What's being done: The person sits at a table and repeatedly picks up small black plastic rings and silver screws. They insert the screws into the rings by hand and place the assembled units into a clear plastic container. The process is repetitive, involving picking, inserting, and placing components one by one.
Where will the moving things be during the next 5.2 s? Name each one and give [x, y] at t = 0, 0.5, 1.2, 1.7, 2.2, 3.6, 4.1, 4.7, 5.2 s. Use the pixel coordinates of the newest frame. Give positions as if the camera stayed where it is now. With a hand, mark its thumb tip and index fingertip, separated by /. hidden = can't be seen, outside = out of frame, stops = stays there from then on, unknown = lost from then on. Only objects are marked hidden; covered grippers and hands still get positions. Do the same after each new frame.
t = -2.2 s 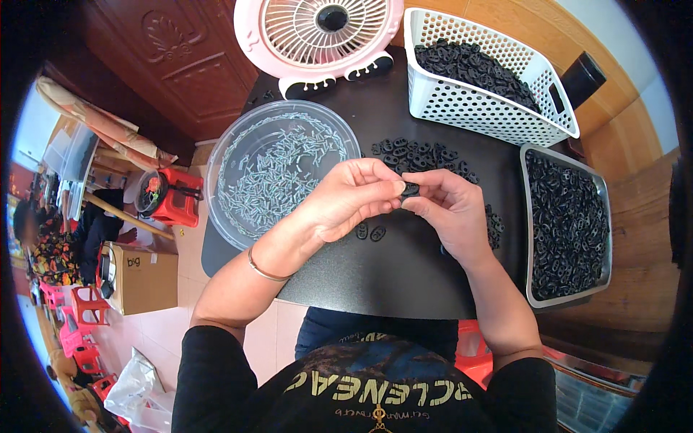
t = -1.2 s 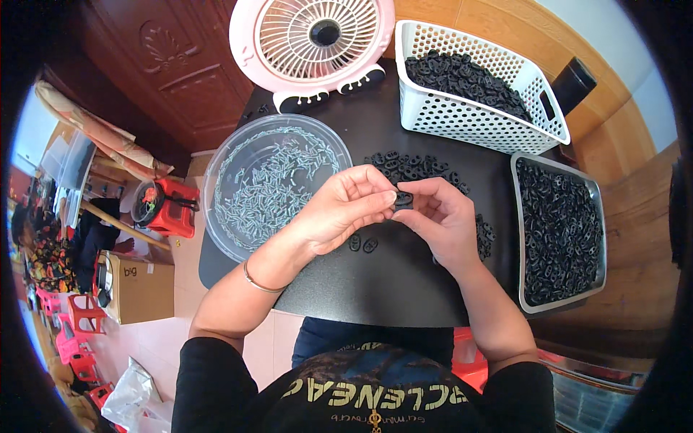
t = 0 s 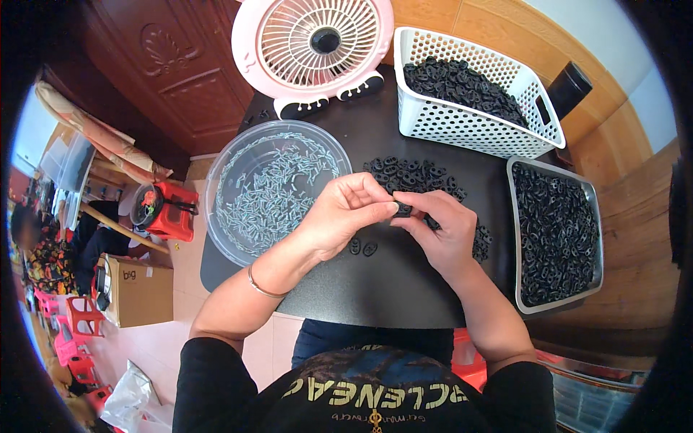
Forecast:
black oval plastic ring: [402, 209] [402, 203] [402, 198] [401, 195] [406, 198] [401, 198] [402, 198] [402, 196] [400, 205]
left hand: [391, 208]/[386, 204] [391, 202]/[386, 198] [391, 199]/[394, 187] [380, 186]/[385, 177] [378, 184]/[383, 175] [388, 195]/[388, 187] [389, 196]/[388, 190] [388, 195]/[389, 191] [389, 203]/[387, 192]
right hand: [396, 222]/[401, 192] [396, 216]/[399, 188] [406, 209]/[402, 189] [408, 204]/[407, 187] [415, 200]/[416, 193] [406, 207]/[415, 198] [407, 205]/[414, 199] [407, 204]/[414, 197] [394, 222]/[399, 194]

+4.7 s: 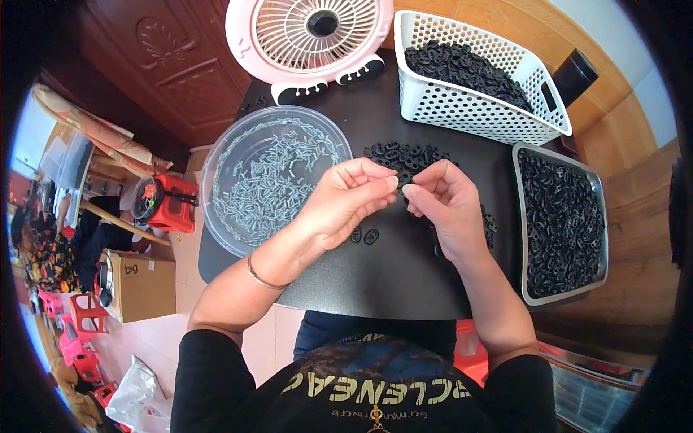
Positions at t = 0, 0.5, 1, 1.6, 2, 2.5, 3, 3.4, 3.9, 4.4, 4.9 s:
black oval plastic ring: [404, 182] [402, 191] [403, 196] [402, 201] [400, 201] [404, 192] hidden hidden hidden hidden hidden
small silver screw: hidden hidden hidden hidden hidden hidden hidden hidden [322, 200] [339, 181] [365, 184]
left hand: [389, 180]/[390, 176] [390, 189]/[388, 177] [391, 193]/[392, 166] [389, 197]/[392, 168] [389, 200]/[393, 168] [353, 155]/[352, 141] [306, 190]/[312, 184] [311, 198]/[314, 194] [317, 198]/[318, 191] [332, 182]/[334, 179] [361, 185]/[365, 179]
right hand: [409, 190]/[416, 182] [395, 209]/[400, 179] [397, 213]/[403, 182] [393, 216]/[398, 187] [394, 215]/[396, 188] [398, 206]/[401, 180] [501, 55]/[520, 36] [454, 146]/[464, 112] [432, 181]/[429, 171] [435, 187]/[433, 181] [420, 193]/[417, 185]

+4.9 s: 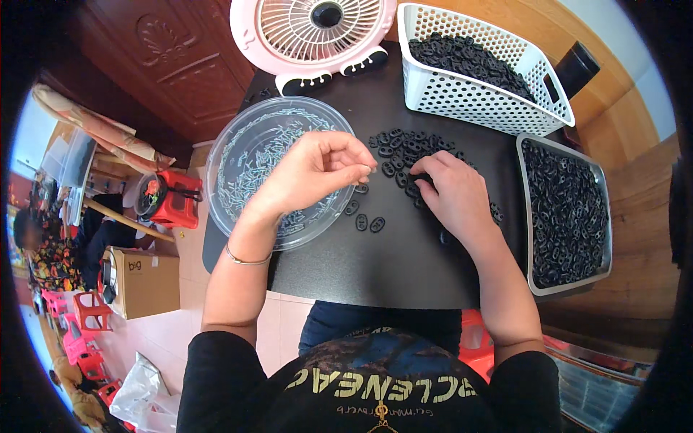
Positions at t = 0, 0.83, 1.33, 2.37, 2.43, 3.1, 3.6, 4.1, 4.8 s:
black oval plastic ring: [418, 179] [416, 172] [406, 175] [405, 175] [405, 174] [404, 170] [403, 173] [403, 178] [406, 172]
small silver screw: [372, 171] [394, 170] [399, 171] [400, 173] [400, 172] [397, 166] [397, 170] [398, 177] [400, 170]
left hand: [368, 172]/[372, 167] [388, 174]/[392, 160] [390, 173]/[393, 149] [394, 176]/[392, 151] [394, 174]/[392, 150] [394, 166]/[391, 175] [394, 172]/[392, 176] [391, 181]/[389, 178] [392, 173]/[391, 174]
right hand: [426, 182]/[423, 174] [421, 180]/[416, 161] [411, 182]/[411, 166] [409, 181]/[410, 172] [408, 180]/[411, 170] [411, 178]/[410, 166] [409, 180]/[407, 168] [409, 184]/[405, 175] [411, 178]/[408, 169]

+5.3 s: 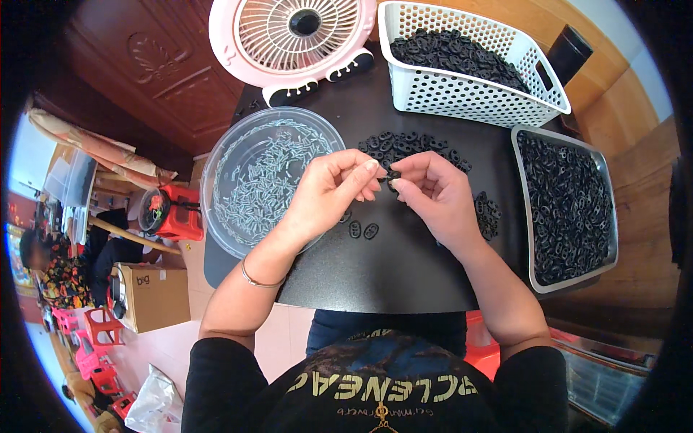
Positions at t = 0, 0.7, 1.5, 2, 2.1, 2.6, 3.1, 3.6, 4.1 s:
black oval plastic ring: [393, 176] [393, 175] [391, 179] [392, 182] [394, 182] [394, 178] [396, 177] [428, 150] [419, 160]
small silver screw: [384, 171] [387, 175] [385, 177] [388, 180] [389, 180] [390, 177] [392, 179] [427, 152] [418, 159]
left hand: [373, 164]/[382, 175] [381, 175]/[381, 184] [384, 177]/[381, 188] [381, 182]/[376, 184] [380, 182]/[377, 183] [382, 178]/[381, 175] [382, 183]/[384, 173] [405, 223]/[420, 204] [400, 216]/[408, 202]
right hand: [400, 184]/[397, 170] [401, 183]/[398, 168] [396, 187]/[395, 178] [396, 189]/[394, 180] [397, 189]/[394, 180] [399, 185]/[395, 176] [405, 179]/[400, 170] [438, 153]/[430, 142] [428, 160]/[423, 149]

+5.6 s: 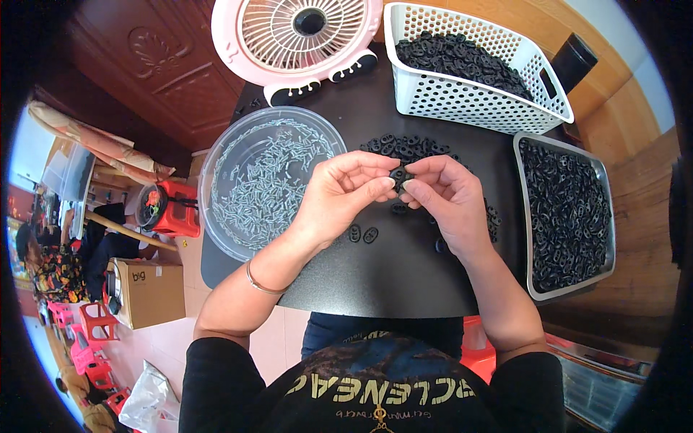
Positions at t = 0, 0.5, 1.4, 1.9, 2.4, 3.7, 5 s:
black oval plastic ring: [405, 182] [405, 183] [399, 197] [398, 200] [396, 193] [397, 187] [398, 185]
black oval plastic shell: [397, 176] [399, 179] [397, 197] [396, 200] [395, 193] [396, 187] [397, 185]
left hand: [390, 183]/[395, 163] [389, 186]/[397, 169] [388, 188]/[392, 163] [390, 195]/[395, 159] [384, 186]/[386, 152] [386, 187]/[385, 172] [384, 184]/[383, 163]
right hand: [412, 185]/[410, 170] [412, 186]/[413, 175] [388, 217]/[392, 182] [386, 218]/[393, 189] [389, 211]/[393, 181] [411, 190]/[398, 168] [396, 199]/[396, 173]

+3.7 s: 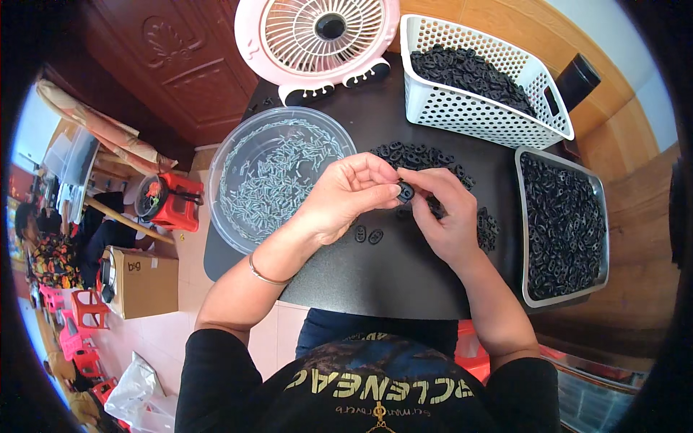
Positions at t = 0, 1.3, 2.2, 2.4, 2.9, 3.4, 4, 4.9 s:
left hand: [394, 190]/[394, 176] [392, 187]/[392, 168] [423, 127]/[431, 117] [381, 110]/[385, 103] [329, 93]/[330, 81] [279, 96]/[271, 79] [212, 212]/[204, 196] [208, 213]/[203, 203]
right hand: [417, 195]/[407, 173] [402, 203]/[404, 178] [216, 417]/[212, 413] outside outside outside [486, 304]/[491, 308] [482, 293]/[486, 295]

